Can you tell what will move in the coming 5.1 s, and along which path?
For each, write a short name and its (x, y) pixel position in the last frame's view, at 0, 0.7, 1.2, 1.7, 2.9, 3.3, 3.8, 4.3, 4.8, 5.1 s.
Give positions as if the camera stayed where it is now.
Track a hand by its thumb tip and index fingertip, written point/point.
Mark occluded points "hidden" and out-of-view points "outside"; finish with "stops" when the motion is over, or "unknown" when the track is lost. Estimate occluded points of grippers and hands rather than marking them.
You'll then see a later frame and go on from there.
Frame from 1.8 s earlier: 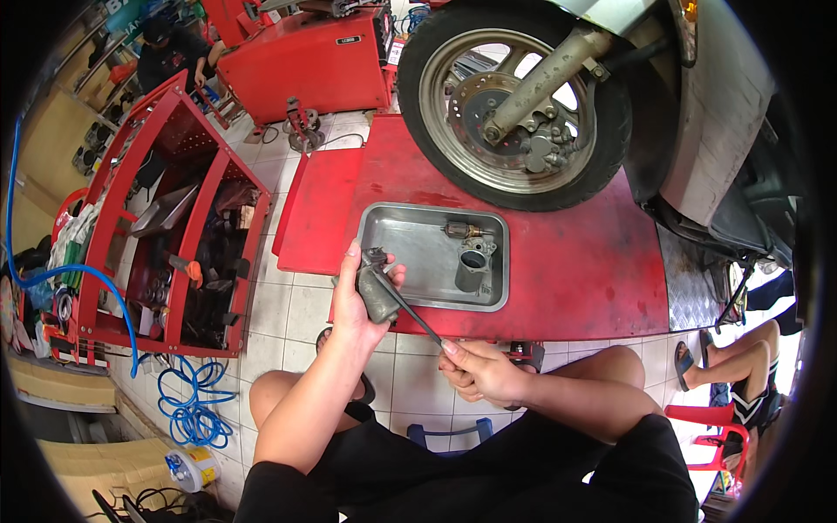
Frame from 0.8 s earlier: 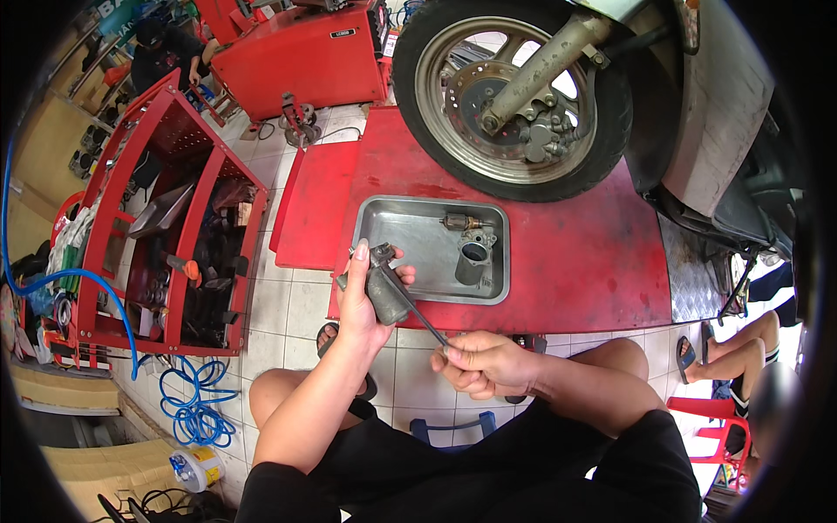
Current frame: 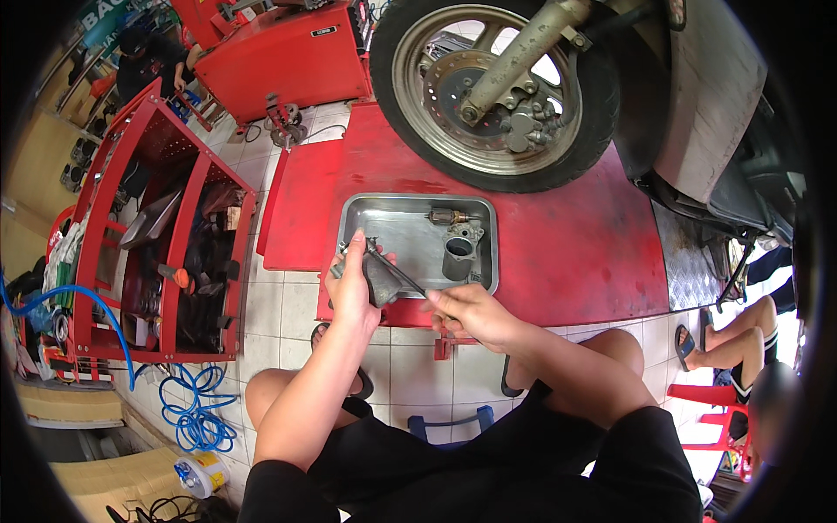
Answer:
grey cylindrical starter motor: (378, 277) (381, 279) (387, 284) (385, 286) (390, 291) (395, 296) stops
long dark screwdriver bit: (424, 292) (426, 294) (432, 316) (434, 321) (431, 329) (435, 337) stops
left hand: (358, 231)/(364, 245) (365, 233)/(371, 244) (376, 237)/(378, 251) (372, 239)/(381, 253) (378, 244)/(388, 259) (389, 251)/(396, 266) stops
right hand: (430, 295)/(426, 312) (425, 299)/(427, 310) (431, 331)/(434, 326) (434, 330)/(428, 325) (433, 337)/(420, 321) (430, 350)/(417, 336) (425, 350)/(416, 346) (428, 358)/(415, 348) (432, 360)/(417, 350) (429, 353)/(413, 348)

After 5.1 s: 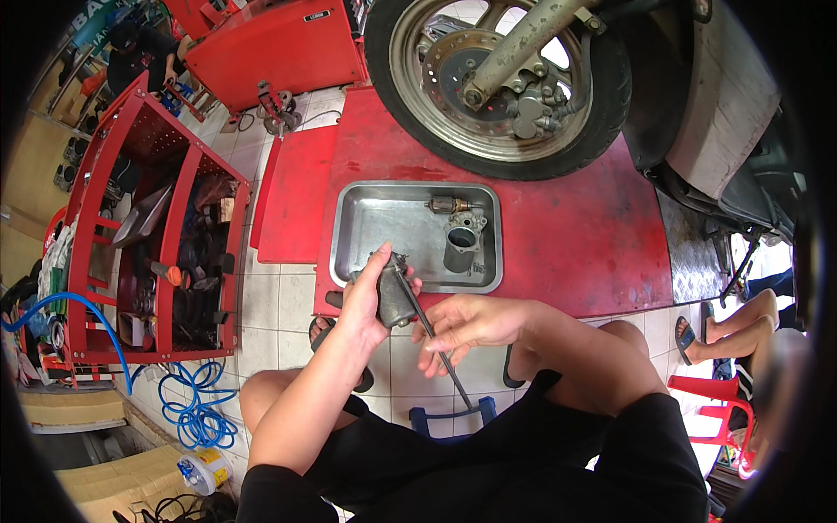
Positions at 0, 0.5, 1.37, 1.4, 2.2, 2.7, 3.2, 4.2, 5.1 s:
grey cylindrical starter motor: (394, 293) (388, 289) (391, 288) (391, 289) (388, 289) (388, 287) (370, 271) (328, 263) (332, 263)
long dark screwdriver bit: (434, 340) (442, 332) (435, 336) (436, 335) (430, 342) (433, 332) (433, 317) (435, 278) (408, 282)
left hand: (385, 244)/(397, 260) (378, 240)/(391, 257) (380, 239)/(393, 257) (380, 239)/(392, 257) (378, 240)/(392, 257) (377, 239)/(389, 255) (361, 226)/(365, 241) (299, 217)/(322, 231) (303, 217)/(327, 232)
right hand: (432, 352)/(415, 346) (431, 344)/(411, 332) (434, 347)/(415, 342) (435, 347)/(418, 341) (426, 342)/(411, 343) (421, 337)/(424, 346) (419, 314)/(427, 325) (445, 292)/(443, 286) (422, 294)/(416, 283)

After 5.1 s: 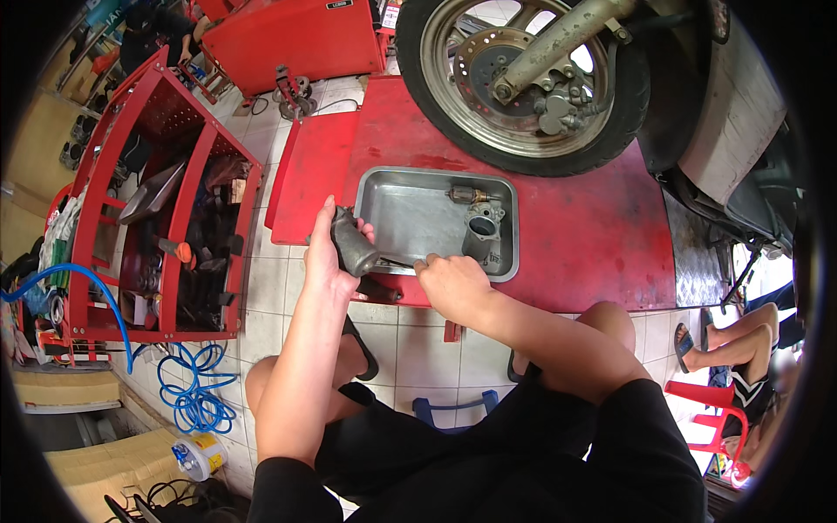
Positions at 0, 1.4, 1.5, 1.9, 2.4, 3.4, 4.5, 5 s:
grey cylindrical starter motor: (352, 245) (438, 250) (431, 253) (409, 248) (395, 257) (390, 257) (385, 258) (403, 273)
long dark screwdriver bit: (425, 268) (449, 284) (459, 273) (454, 285) (448, 282) (439, 282) (438, 281) (444, 320)
left hand: (326, 197)/(348, 214) (395, 199)/(447, 228) (387, 198)/(440, 225) (365, 199)/(414, 207) (371, 204)/(385, 221) (361, 205)/(379, 224) (370, 207)/(368, 221) (405, 224)/(396, 235)
right hand: (438, 280)/(433, 270) (470, 297)/(444, 298) (477, 294)/(449, 287) (484, 308)/(462, 298) (475, 297)/(461, 309) (463, 292)/(456, 313) (452, 300)/(453, 310) (447, 346)/(434, 332)

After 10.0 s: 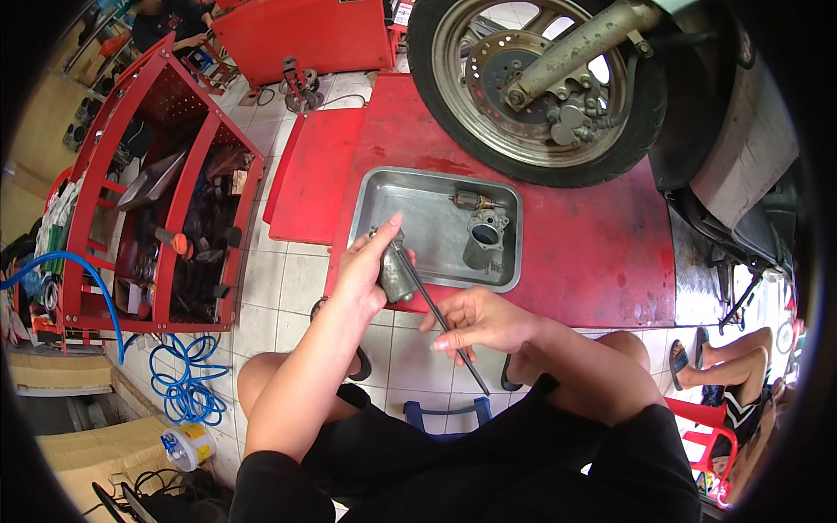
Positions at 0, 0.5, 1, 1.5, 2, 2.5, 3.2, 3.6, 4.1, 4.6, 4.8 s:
grey cylindrical starter motor: (394, 269) (361, 247) (364, 247) (361, 246) (357, 248) (355, 247) (360, 246) (361, 247) (358, 247) (351, 241) (370, 238)
long dark screwdriver bit: (442, 322) (442, 300) (448, 289) (446, 289) (445, 282) (450, 273) (470, 270) (467, 262) (422, 278) (432, 257) (442, 246)
left hand: (396, 217)/(392, 231) (356, 194)/(349, 209) (355, 190)/(355, 205) (350, 188)/(350, 203) (345, 192)/(345, 207) (347, 192)/(347, 206) (347, 188)/(350, 201) (349, 189)/(351, 203) (347, 191)/(347, 205) (319, 188)/(343, 205) (323, 197)/(361, 204)
right hand: (436, 347)/(422, 333) (423, 298)/(422, 302) (437, 287)/(438, 296) (435, 288)/(435, 298) (440, 283)/(438, 292) (441, 270)/(440, 276) (477, 291)/(478, 279) (468, 286)/(473, 276) (439, 303)/(437, 289) (435, 268)/(425, 262) (425, 260)/(426, 254)

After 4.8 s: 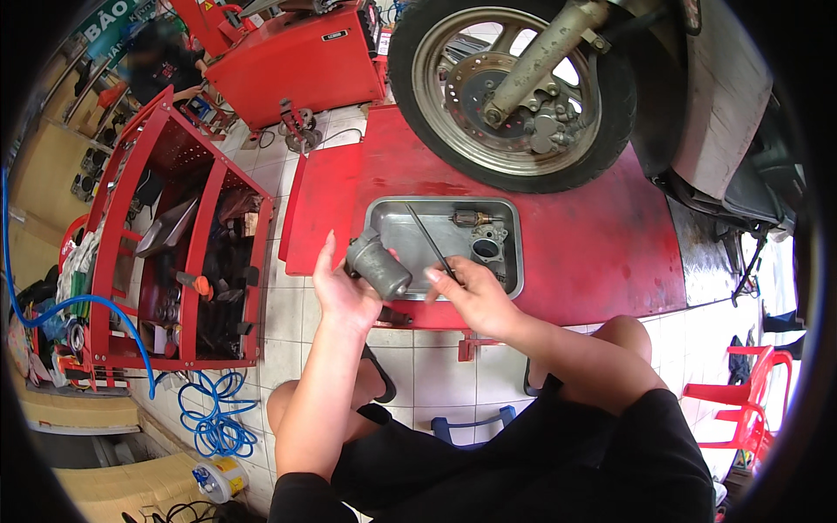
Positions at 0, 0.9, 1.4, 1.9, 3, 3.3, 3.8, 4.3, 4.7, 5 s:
grey cylindrical starter motor: (378, 265) (397, 269) (405, 271) (406, 264) (393, 251) (382, 256) stops
long dark screwdriver bit: (445, 264) (449, 274) (445, 301) (449, 284) (434, 275) (431, 287) (438, 295) (437, 286) (428, 290) (430, 291)
left hand: (330, 232)/(367, 235) (353, 230)/(391, 241) (362, 228)/(389, 240) (371, 224)/(396, 235) (349, 209)/(382, 220) (336, 215)/(370, 225) (347, 218)/(375, 224) (347, 227)/(373, 223) stops
right hand: (430, 279)/(432, 274) (455, 289)/(456, 302) (454, 309)/(443, 313) (463, 295)/(449, 300) (456, 288)/(444, 305) (454, 297)/(445, 311) (453, 299)/(443, 319) (456, 296)/(457, 302) (450, 301)/(444, 312) (450, 301)/(444, 321)

